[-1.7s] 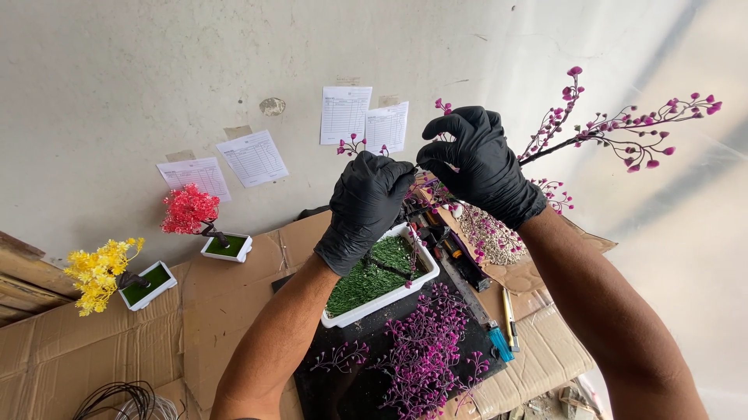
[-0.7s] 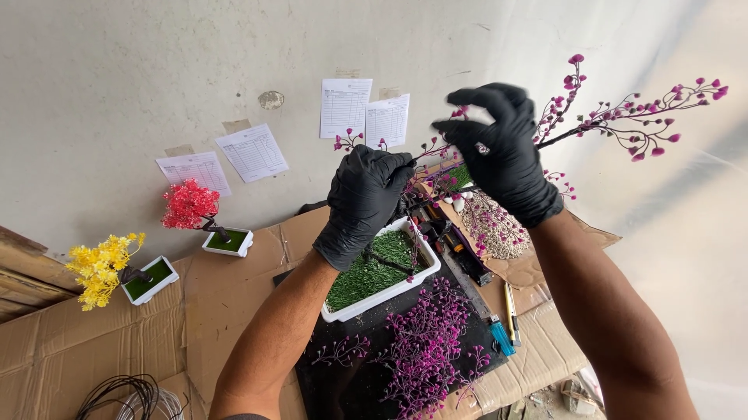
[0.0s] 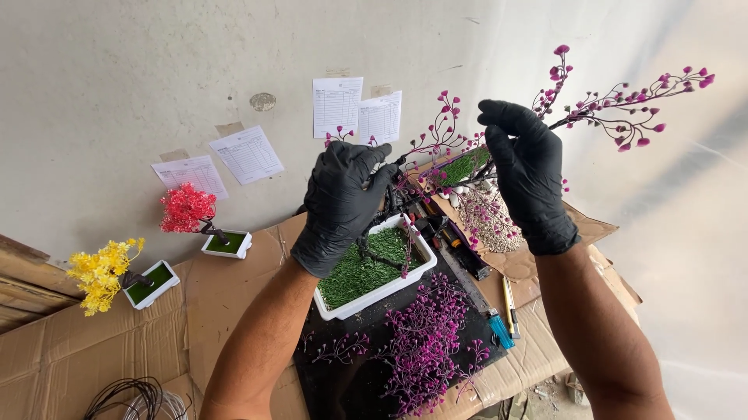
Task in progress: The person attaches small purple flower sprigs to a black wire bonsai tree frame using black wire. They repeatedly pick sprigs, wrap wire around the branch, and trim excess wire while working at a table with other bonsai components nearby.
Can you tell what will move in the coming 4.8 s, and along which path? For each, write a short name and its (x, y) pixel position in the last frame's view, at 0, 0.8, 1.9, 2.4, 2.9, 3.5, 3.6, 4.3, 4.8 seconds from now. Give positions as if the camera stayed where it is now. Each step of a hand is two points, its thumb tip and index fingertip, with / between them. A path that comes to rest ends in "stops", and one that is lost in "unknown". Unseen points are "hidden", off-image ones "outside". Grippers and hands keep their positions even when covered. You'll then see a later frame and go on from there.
left hand: (388, 169)/(385, 149) (240, 349)/(218, 331) outside/(404, 410) (370, 395)/(365, 379) (341, 380)/(338, 365) (390, 362)/(383, 339) (404, 366)/(394, 343) (342, 364)/(331, 353) (311, 392)/(295, 379)
right hand: (485, 121)/(485, 100) (460, 385)/(452, 374) outside/(413, 419) (407, 392)/(398, 372) (420, 353)/(415, 343) (426, 327)/(425, 326) (420, 323)/(420, 323) (411, 370)/(405, 365) (446, 391)/(446, 368)

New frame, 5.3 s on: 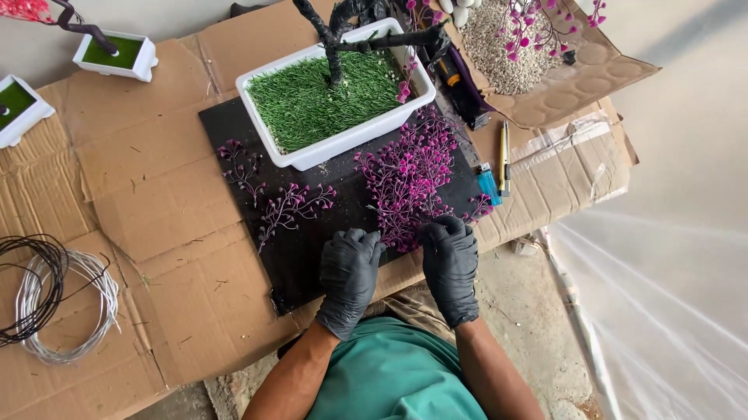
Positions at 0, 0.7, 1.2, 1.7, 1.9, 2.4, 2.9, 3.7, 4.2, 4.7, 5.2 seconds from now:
small pink-purple flower sprig: hidden hidden hidden (338, 241) (221, 209) (204, 219) stops
pale-stemmed purple flower sprig: hidden hidden hidden hidden (356, 213) (356, 213) (365, 203) (283, 206) (346, 214) (314, 209) (353, 218)
small purple flower sprig: (477, 209) (477, 209) (477, 209) (477, 209) (477, 209) (477, 209) (477, 209) (474, 214) (454, 221) (345, 231) (345, 231)
left hand: (383, 244)/(378, 237) (384, 246)/(379, 244) (375, 250)/(359, 229) (327, 261)/(320, 259) (222, 239)/(218, 243) (294, 256)/(283, 245) (336, 223)/(337, 225) (290, 249)/(293, 246) (330, 246)/(327, 240) (327, 248)/(323, 240) (356, 255)/(346, 245)
right hand: (425, 231)/(422, 228) (414, 225)/(420, 220) (439, 218)/(437, 219) (383, 253)/(381, 239) (380, 258)/(379, 246) (402, 259)/(399, 250) (427, 251)/(431, 235) (464, 225)/(470, 218) (453, 230)/(459, 224) (398, 242)/(388, 226) (437, 230)/(435, 226)

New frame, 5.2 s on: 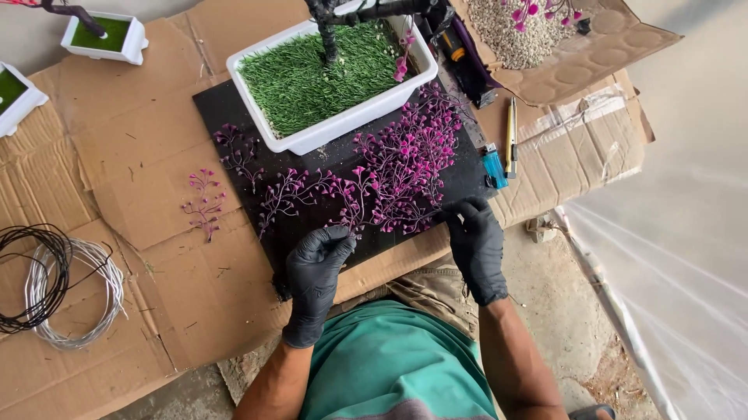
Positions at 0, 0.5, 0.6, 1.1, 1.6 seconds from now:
pale-stemmed purple flower sprig: (354, 201) (331, 192) (326, 191) (298, 193) (284, 186)
bushy purple flower sprig: (407, 210) (416, 202) (413, 200) (387, 201) (388, 201)
left hand: (358, 239)/(347, 229) (341, 242)/(334, 231) (338, 240)/(331, 229) (322, 227)/(305, 227) (311, 229)/(295, 226)
right hand: (442, 212)/(440, 208) (433, 217)/(434, 221) (427, 222)/(428, 227) (397, 242)/(400, 243) (400, 248)/(399, 239)

